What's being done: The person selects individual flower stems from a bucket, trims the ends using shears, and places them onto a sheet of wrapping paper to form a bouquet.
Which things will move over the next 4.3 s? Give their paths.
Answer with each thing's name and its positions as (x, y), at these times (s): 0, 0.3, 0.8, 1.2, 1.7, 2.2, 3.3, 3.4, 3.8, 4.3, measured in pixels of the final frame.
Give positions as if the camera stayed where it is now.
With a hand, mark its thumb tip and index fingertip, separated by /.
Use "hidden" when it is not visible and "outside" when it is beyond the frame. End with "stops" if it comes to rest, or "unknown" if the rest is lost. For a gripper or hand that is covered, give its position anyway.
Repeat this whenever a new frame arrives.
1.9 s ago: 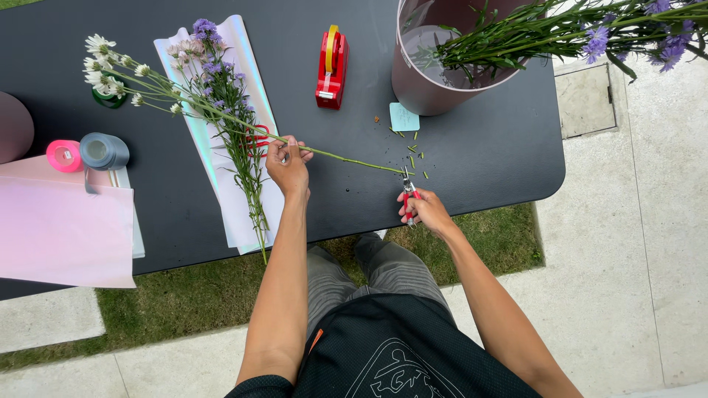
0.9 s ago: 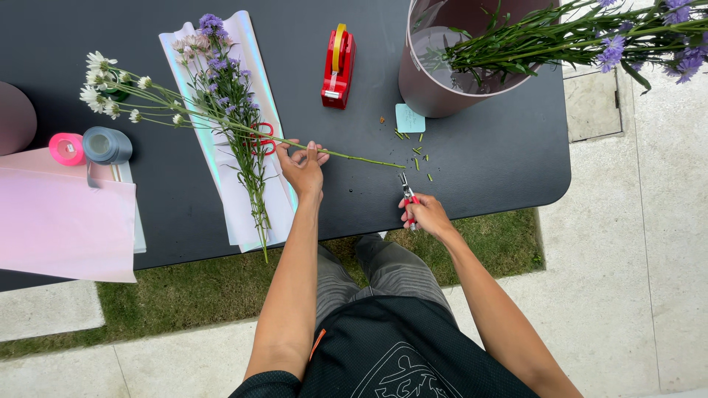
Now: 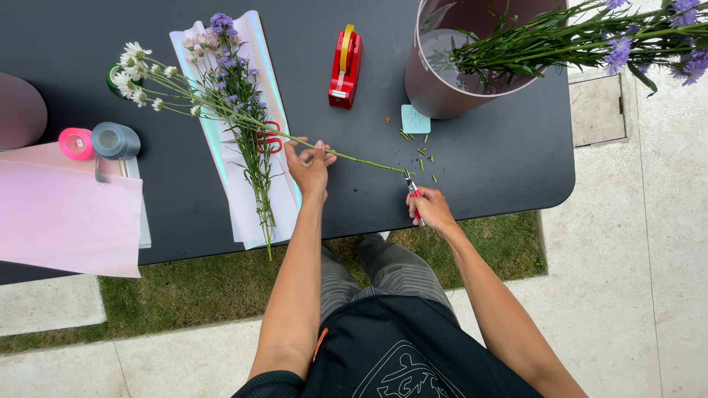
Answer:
white daisy flower stem: (248, 121) (261, 97) (245, 143) (240, 140) (239, 138) (232, 124) (271, 120) (272, 120) (265, 121) (259, 115)
red-handled shears: (414, 196) (435, 188) (457, 180) (444, 189) (444, 189) (456, 180) (407, 198) stops
left hand: (318, 145)/(307, 139) (328, 148)/(318, 140) (281, 197)/(276, 190) (262, 200)/(261, 191) (258, 191)/(256, 180) (301, 162)/(294, 157) (343, 148)/(333, 145) (343, 148)/(334, 145) (336, 144)/(327, 142) (331, 143)/(322, 139)
right hand: (411, 207)/(407, 205) (425, 200)/(430, 196) (445, 183)/(477, 174) (376, 209)/(390, 194) (363, 237)/(374, 226) (441, 200)/(484, 187) (397, 211)/(395, 206) (397, 205)/(394, 203) (392, 200)/(391, 201) (395, 200)/(394, 204)

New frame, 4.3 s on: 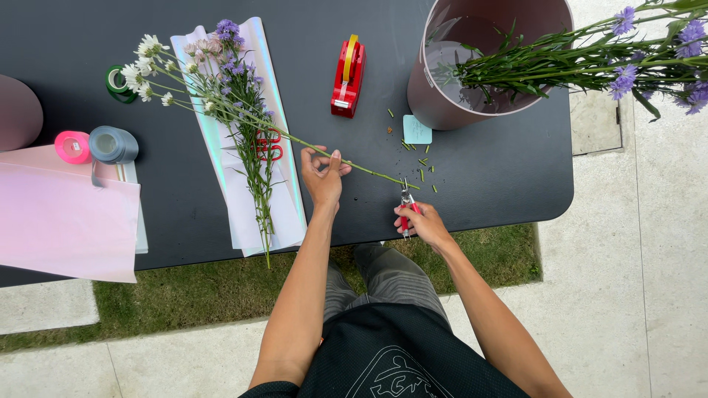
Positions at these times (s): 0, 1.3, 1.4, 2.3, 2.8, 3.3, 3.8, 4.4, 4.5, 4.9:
white daisy flower stem: (261, 125) (260, 127) (257, 126) (271, 79) (278, 88) (277, 106) (240, 138) (240, 150) (243, 150) (247, 150)
red-handled shears: (407, 206) (407, 213) (408, 210) (450, 180) stops
short green stem cutting: hidden (373, 72) (373, 72) (373, 72) (371, 100) (381, 128) stops
left hand: (333, 153)/(325, 149) (343, 160)/(333, 157) (344, 161)/(333, 158) (337, 164)/(331, 156) (334, 171)/(329, 162) (335, 178)/(328, 170) (273, 212)/(269, 200) (254, 212)/(257, 206) (255, 210)/(257, 202) (259, 202)/(260, 192)
right hand: (396, 211)/(395, 214) (395, 216)/(397, 226) (397, 216)/(402, 228) (395, 141)/(393, 132) (371, 99)/(379, 101) (383, 178)/(383, 175) (282, 236)/(281, 230) (269, 241)/(271, 237) (271, 242)/(273, 238) (276, 242)/(277, 236)

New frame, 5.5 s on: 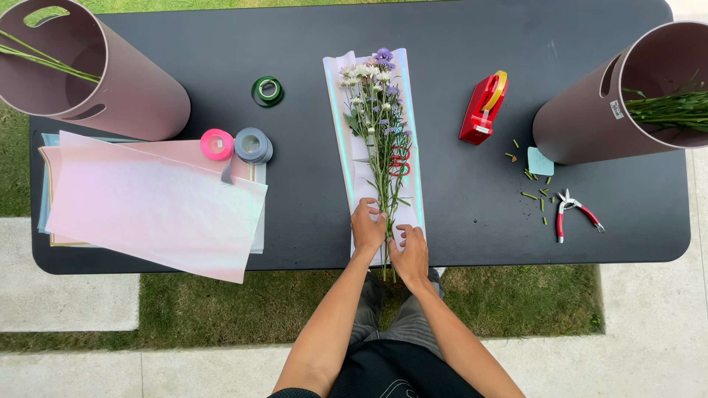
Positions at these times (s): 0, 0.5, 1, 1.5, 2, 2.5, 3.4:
left hand: (382, 216)/(375, 203) (386, 213)/(377, 200) (385, 211)/(380, 201) (385, 211)/(377, 206) (385, 214)/(380, 207) (383, 217)/(382, 209) (361, 214)/(347, 206)
right hand: (391, 241)/(398, 228) (387, 228)/(396, 212) (387, 228)/(395, 212) (386, 226)/(398, 212) (386, 226)/(391, 218) (386, 226)/(389, 220) (410, 218)/(416, 210)

